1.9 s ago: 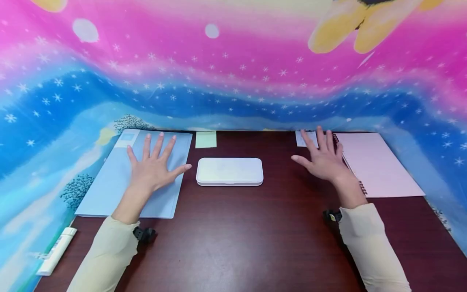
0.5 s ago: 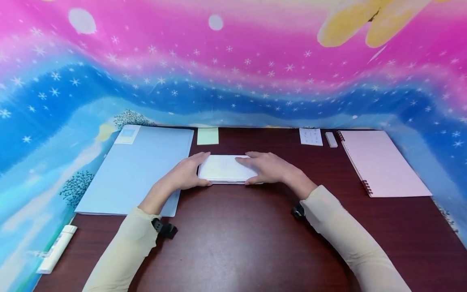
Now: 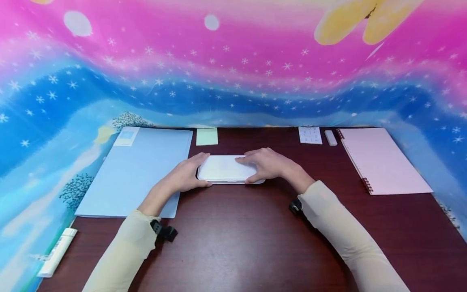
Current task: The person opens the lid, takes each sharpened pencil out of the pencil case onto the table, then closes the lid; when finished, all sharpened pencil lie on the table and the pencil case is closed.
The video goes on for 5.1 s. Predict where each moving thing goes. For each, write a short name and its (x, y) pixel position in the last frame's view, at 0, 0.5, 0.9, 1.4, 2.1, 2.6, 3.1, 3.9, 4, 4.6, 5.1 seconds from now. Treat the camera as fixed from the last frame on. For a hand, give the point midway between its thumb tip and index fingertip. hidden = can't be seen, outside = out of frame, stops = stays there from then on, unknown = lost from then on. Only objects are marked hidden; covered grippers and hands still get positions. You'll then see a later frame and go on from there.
white pencil case: (231, 169) (231, 169) (231, 164) (231, 159) stops
teal pencil: hidden hidden hidden hidden hidden hidden hidden (230, 164) (230, 164) (242, 158) (277, 154)
right hand: (236, 171) (237, 163) (240, 143) (250, 142) (249, 149) (248, 149) (249, 156) (244, 165) (244, 165) (263, 156) (291, 155)

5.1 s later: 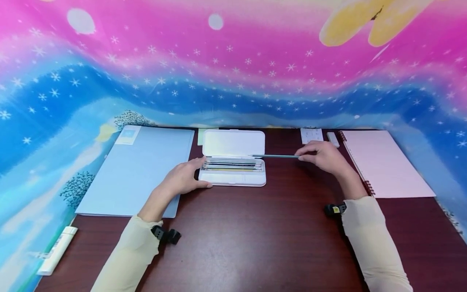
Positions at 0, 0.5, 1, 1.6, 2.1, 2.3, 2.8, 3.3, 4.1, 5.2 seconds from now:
teal pencil: (279, 156) (304, 155) (309, 159) (304, 161) stops
yellow pencil: (232, 170) (232, 170) (232, 170) (232, 170) (232, 170) (232, 170) (232, 170) (232, 170) (232, 169) (284, 156)
right hand: (293, 157) (318, 157) (323, 161) (318, 160) (317, 159) (315, 154) (279, 156) (250, 163) (244, 170) (295, 156)

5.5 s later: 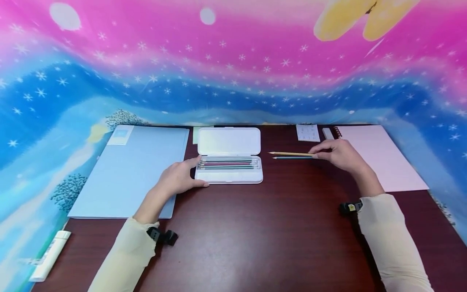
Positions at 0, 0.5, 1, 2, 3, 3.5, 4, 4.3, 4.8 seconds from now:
right hand: (307, 154) (316, 159) (312, 160) (302, 157) (244, 166) (242, 167) (243, 168) (243, 168) (253, 160)

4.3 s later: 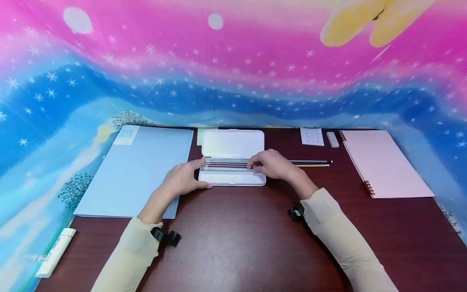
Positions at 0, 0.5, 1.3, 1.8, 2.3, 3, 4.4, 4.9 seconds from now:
pale green pencil: (232, 170) (235, 164) (291, 161) (302, 166) stops
right hand: (247, 170) (257, 163) (307, 161) (319, 166) (318, 166) (317, 162) (245, 170) (245, 169)

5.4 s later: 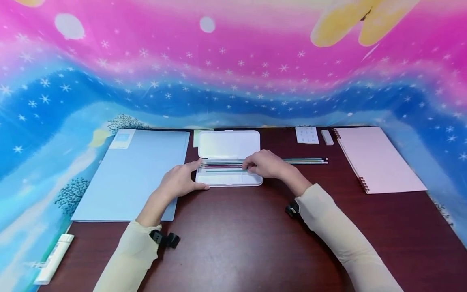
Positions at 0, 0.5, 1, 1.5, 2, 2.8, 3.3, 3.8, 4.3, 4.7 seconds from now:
light teal pencil: (228, 170) (230, 168) (245, 157) (284, 158) (300, 161) (300, 164) (299, 165) (303, 166) stops
right hand: (242, 170) (243, 168) (263, 156) (300, 159) (314, 162) (314, 164) (312, 164) (298, 153) (248, 166) (243, 171)

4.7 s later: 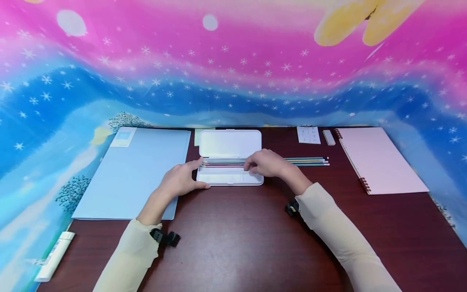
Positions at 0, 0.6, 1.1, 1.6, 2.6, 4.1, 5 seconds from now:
yellow pencil: (229, 166) (237, 162) (269, 155) (298, 165) (304, 168) (310, 168) (310, 168)
right hand: (244, 171) (256, 162) (286, 155) (312, 164) (318, 168) (252, 160) (244, 168)

